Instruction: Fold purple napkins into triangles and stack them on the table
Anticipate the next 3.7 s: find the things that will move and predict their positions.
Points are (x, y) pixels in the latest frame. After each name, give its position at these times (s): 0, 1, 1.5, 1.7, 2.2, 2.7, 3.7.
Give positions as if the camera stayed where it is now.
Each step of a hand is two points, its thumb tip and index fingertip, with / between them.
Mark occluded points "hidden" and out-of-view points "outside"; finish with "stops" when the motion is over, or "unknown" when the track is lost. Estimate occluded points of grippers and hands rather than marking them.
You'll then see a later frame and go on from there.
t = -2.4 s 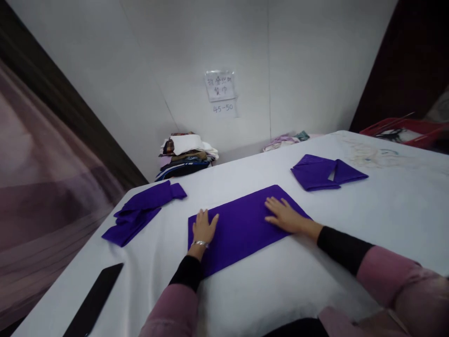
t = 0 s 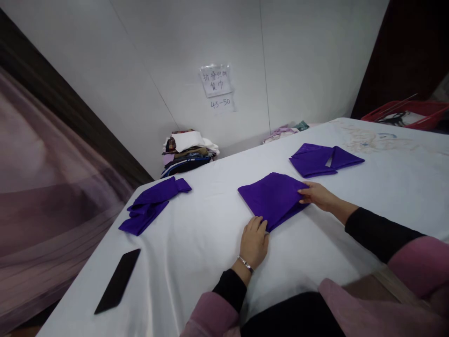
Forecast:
left hand: (265, 236)/(269, 222) (266, 231)/(267, 230) (265, 230)/(267, 228) (253, 214)/(256, 208) (251, 195)/(244, 189) (247, 187)/(240, 183) (270, 212)/(261, 200)
right hand: (295, 194)/(295, 188) (309, 201)/(308, 202) (278, 229)/(268, 216) (271, 252)/(257, 230) (273, 259)/(258, 232) (273, 262)/(257, 230) (301, 219)/(295, 202)

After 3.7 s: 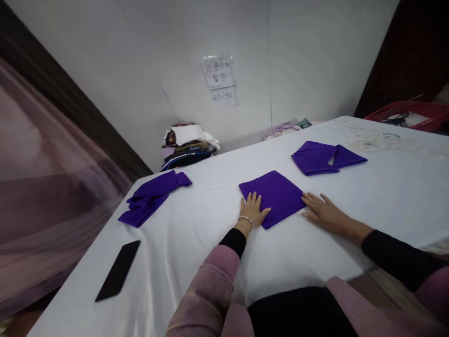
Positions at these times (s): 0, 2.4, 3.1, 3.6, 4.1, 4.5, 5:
purple napkin: (275, 196) (275, 196) (275, 196) (275, 196) (273, 194) (264, 207) (262, 208)

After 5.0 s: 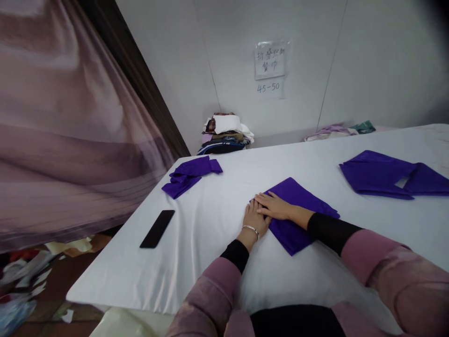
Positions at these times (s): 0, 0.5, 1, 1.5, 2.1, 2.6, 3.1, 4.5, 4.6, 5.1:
purple napkin: (295, 215) (293, 211) (293, 211) (299, 212) (290, 217) (287, 215) (289, 213) (285, 217) stops
left hand: (271, 215)/(261, 199) (272, 214)/(261, 203) (281, 226)/(273, 210) (299, 245)/(293, 227) (259, 235)/(265, 232) (294, 239)/(295, 239) (288, 236)/(292, 233) (256, 235)/(253, 217) (255, 235)/(253, 217) (251, 239)/(250, 228)
right hand: (256, 212)/(252, 198) (284, 187)/(286, 179) (282, 241)/(275, 217) (326, 214)/(321, 201) (326, 243)/(317, 219) (327, 242)/(307, 231) (317, 233)/(303, 230) (288, 199)/(288, 196) stops

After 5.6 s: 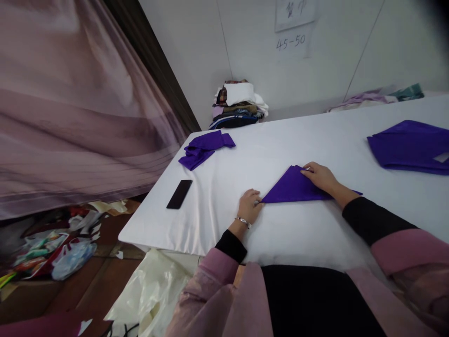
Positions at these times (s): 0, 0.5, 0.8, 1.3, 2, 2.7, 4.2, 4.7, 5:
left hand: (262, 204)/(263, 204) (258, 205)/(263, 204) (264, 204)/(263, 206) (261, 202)/(262, 206) (299, 183)/(301, 173) (301, 183)/(292, 172) (269, 186)/(263, 176) (247, 196)/(246, 190) (261, 209)/(261, 204)
right hand: (301, 171)/(302, 170) (298, 172)/(300, 169) (296, 173)/(299, 167) (296, 172)/(298, 166) (297, 171)/(298, 162) (320, 169)/(323, 160) (283, 183)/(282, 170) stops

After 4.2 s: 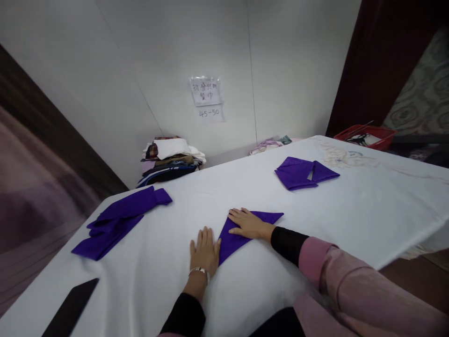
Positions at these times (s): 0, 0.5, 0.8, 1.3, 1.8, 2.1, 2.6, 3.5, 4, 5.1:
left hand: (218, 240)/(211, 229) (194, 267)/(193, 257) (214, 277)/(212, 270) (210, 274)/(213, 272) (206, 274)/(211, 272) (230, 251)/(225, 239) (250, 244)/(232, 227) (252, 230)/(237, 218) (248, 227)/(239, 214) (247, 227)/(239, 215)
right hand: (229, 233)/(227, 216) (232, 234)/(228, 218) (233, 234)/(229, 218) (234, 233)/(229, 218) (233, 235)/(229, 219) (233, 235)/(229, 219) (235, 229)/(229, 219) (239, 221)/(232, 205) (243, 219)/(233, 202) (250, 218)/(247, 205)

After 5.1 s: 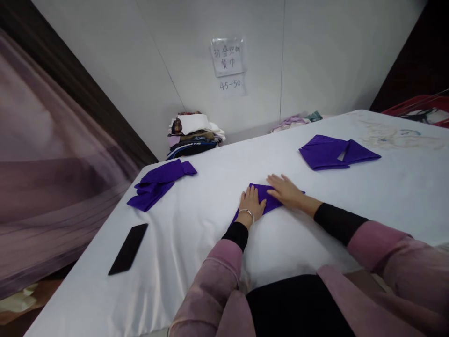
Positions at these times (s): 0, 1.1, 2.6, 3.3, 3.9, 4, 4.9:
left hand: (264, 200)/(257, 189) (226, 221)/(218, 211) (263, 199)/(253, 189) (268, 205)/(256, 192) (268, 206)/(257, 193) (268, 205)/(257, 193) (255, 202)/(256, 197)
right hand: (269, 191)/(266, 180) (252, 205)/(247, 191) (254, 202)/(246, 192) (258, 194)/(252, 180) (278, 183)/(275, 172) (284, 181)/(282, 171) (274, 212)/(266, 200)

